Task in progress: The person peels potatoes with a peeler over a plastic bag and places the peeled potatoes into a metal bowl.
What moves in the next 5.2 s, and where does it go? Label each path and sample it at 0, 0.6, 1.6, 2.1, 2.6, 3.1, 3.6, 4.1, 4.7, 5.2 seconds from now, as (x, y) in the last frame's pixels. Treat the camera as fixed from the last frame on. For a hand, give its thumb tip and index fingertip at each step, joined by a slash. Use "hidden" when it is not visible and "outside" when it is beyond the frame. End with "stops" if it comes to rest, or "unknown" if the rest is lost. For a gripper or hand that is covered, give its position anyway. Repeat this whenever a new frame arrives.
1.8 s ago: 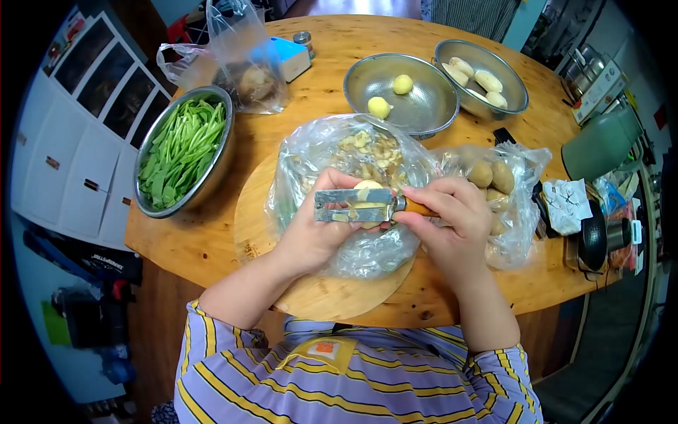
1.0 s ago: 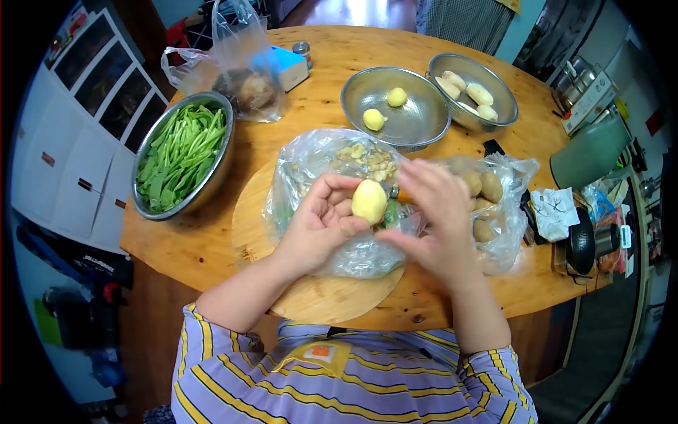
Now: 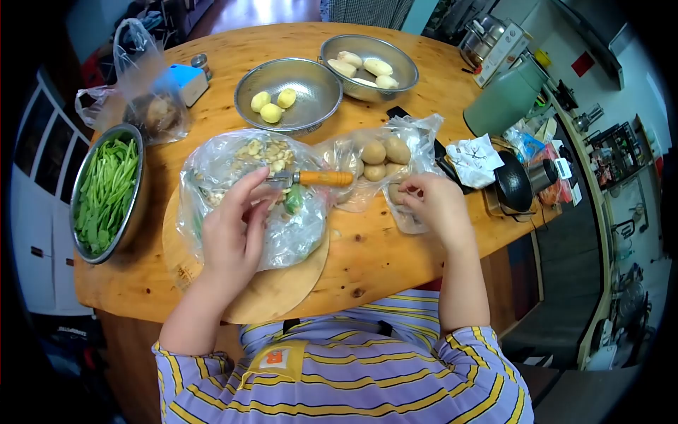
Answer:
metal peeler with orange wooden handle: (295, 178) (295, 178) (293, 153) (299, 147) (299, 156) (313, 165) (284, 165) (279, 186) (293, 171) (288, 180)
oval brown-skinned potato: (402, 194) (369, 182) (193, 163) (223, 166) (237, 170) (231, 167) (243, 175) (258, 176) (268, 193) (266, 191)
left hand: (264, 208)/(265, 172) (322, 212)/(321, 175) (211, 178)/(197, 146) (235, 186)/(253, 153) (246, 189)/(274, 165) (234, 190)/(256, 155) (227, 177)/(240, 156) (247, 190)/(258, 163) (255, 201)/(257, 164) (251, 203)/(255, 163)
right hand: (404, 197)/(406, 189) (381, 202)/(375, 174) (322, 166)/(310, 152) (327, 166)/(313, 148) (328, 173)/(310, 157) (348, 174)/(333, 154) (306, 181)/(297, 156) (299, 186)/(281, 173) (313, 173)/(302, 156) (307, 179)/(295, 165)

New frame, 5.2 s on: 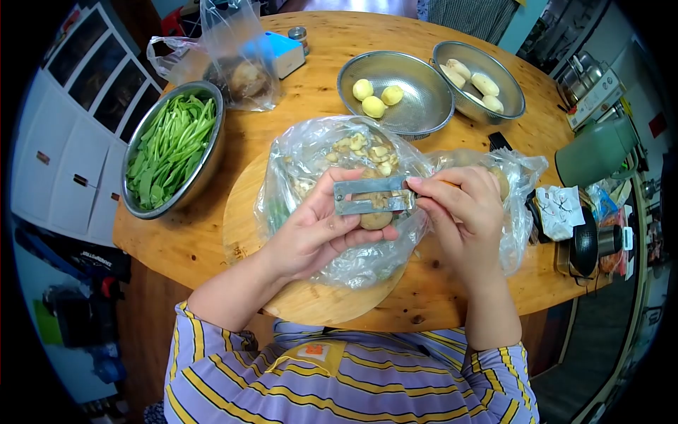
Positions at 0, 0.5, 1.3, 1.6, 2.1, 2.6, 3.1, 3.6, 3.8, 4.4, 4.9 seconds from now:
metal peeler with orange wooden handle: (394, 194) (423, 169) (396, 191) (400, 192) (410, 174) (383, 209) (388, 204) (391, 206) (404, 182) (396, 199) (394, 192)
oval brown-skinned potato: (373, 205) (373, 207) (365, 205) (366, 210) (376, 237) (358, 193) (359, 198) (367, 213) (367, 224) (360, 196) (364, 194)
left hand: (352, 213)/(362, 166) (350, 218)/(364, 175) (343, 212)/(355, 173) (342, 214)/(355, 174) (344, 243)/(372, 207) (337, 199)/(344, 162) (335, 210)/(338, 173) (345, 225)/(346, 185) (342, 237)/(356, 190) (357, 219)/(336, 172) (347, 209)/(340, 169)
right hand: (419, 201)/(413, 183) (441, 183)/(433, 167) (419, 197)/(415, 180) (423, 199)/(417, 181) (428, 187)/(420, 176) (406, 217)/(404, 197) (411, 212)/(409, 191) (415, 211)/(411, 192) (422, 195)/(418, 176) (416, 204)/(400, 195) (414, 205)/(414, 179)

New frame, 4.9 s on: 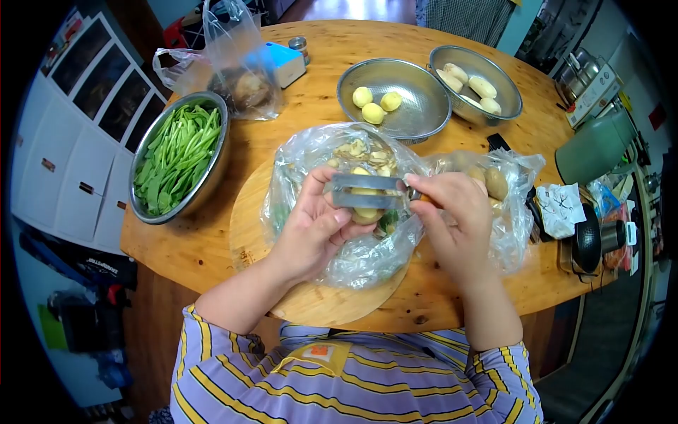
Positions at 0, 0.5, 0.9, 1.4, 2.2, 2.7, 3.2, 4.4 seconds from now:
metal peeler with orange wooden handle: (391, 193) (409, 167) (397, 184) (372, 211) (406, 175) (393, 186) (393, 188) (375, 211)
oval brown-skinned potato: (362, 196) (361, 201) (362, 203) (356, 196) (358, 208) (362, 227) (361, 229) (359, 213)
left hand: (346, 210)/(339, 173) (347, 214)/(342, 176) (346, 215)/(340, 183) (348, 209)/(340, 178) (343, 219)/(347, 184) (347, 236)/(360, 203) (353, 242)/(355, 207) (345, 220)/(345, 193)
right hand: (410, 205)/(409, 180) (424, 187)/(425, 166) (413, 198)/(415, 176) (391, 223)/(389, 200) (415, 191)/(414, 170) (409, 199)/(407, 175) (408, 202)/(407, 182) (397, 218)/(398, 194)

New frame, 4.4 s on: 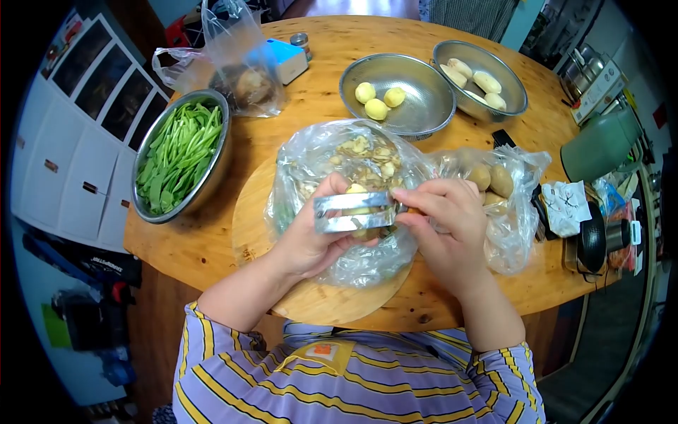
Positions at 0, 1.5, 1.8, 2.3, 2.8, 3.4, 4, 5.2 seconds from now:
metal peeler with orange wooden handle: (378, 210) (377, 211) (394, 189) (383, 205) (403, 178) (390, 192) (383, 200) (393, 181)
oval brown-skinned potato: (361, 212) (359, 202) (358, 210) (348, 199) (352, 211) (347, 203) (355, 208) (350, 199)
left hand: (346, 219)/(347, 191) (336, 206)/(347, 185) (340, 208)/(348, 187) (348, 211)/(345, 172) (352, 222)/(335, 186) (351, 213)/(330, 181) (357, 224)/(336, 186) (335, 208)/(340, 172)
right hand: (401, 216)/(401, 192) (395, 221)/(396, 195) (409, 201)/(410, 178) (400, 216)/(403, 191) (414, 195)/(417, 174) (407, 203)/(409, 182) (402, 211)/(404, 189) (410, 195)/(403, 180)

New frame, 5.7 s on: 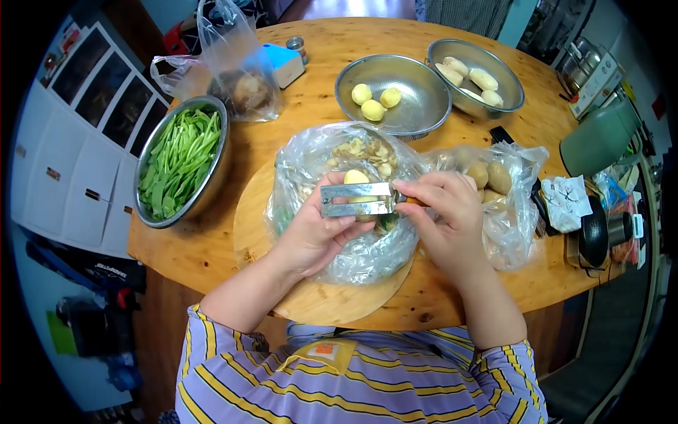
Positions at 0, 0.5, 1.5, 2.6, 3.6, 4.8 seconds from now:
metal peeler with orange wooden handle: (382, 198) (374, 205) (378, 209) (385, 201) (401, 182) (378, 207)
oval brown-skinned potato: (359, 195) (358, 208) (364, 215) (354, 207) (363, 218) (355, 201)
left hand: (349, 213)/(350, 174) (358, 224)/(349, 187) (361, 231)/(352, 197) (356, 222)/(350, 187) (346, 232)/(352, 202) (333, 210)/(347, 185)
right hand: (400, 209)/(400, 186) (391, 216)/(391, 194) (396, 216)/(398, 193) (404, 211)/(403, 188) (416, 196)/(413, 175) (397, 218)/(398, 195)

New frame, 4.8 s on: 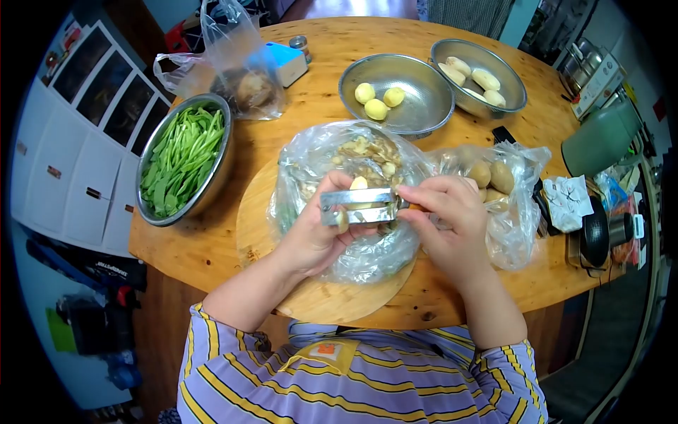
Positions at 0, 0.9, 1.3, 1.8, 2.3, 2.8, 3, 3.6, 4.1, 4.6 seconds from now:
metal peeler with orange wooden handle: (383, 205) (405, 182) (382, 204) (404, 174) (385, 207) (407, 177) (410, 173) (415, 169) (402, 183) (407, 190)
oval brown-skinned potato: (360, 199) (360, 202) (361, 192) (361, 208) (365, 194) (366, 208) (367, 197) (363, 203) (377, 193) (391, 186)
left hand: (339, 208)/(352, 183) (340, 207)/(358, 177) (349, 198)/(362, 176) (343, 220)/(367, 190) (359, 207)/(356, 177) (350, 222)/(361, 186) (350, 212)/(362, 176) (356, 222)/(354, 183) (362, 206)/(369, 193) (394, 199)/(382, 150)
right hand: (402, 216)/(403, 193) (420, 191)/(416, 176) (398, 216)/(400, 193) (421, 186)/(419, 171) (402, 216)/(402, 194) (422, 190)/(423, 173) (422, 189)/(425, 169) (429, 186)/(429, 167) (427, 182)/(391, 187) (423, 206)/(401, 184)

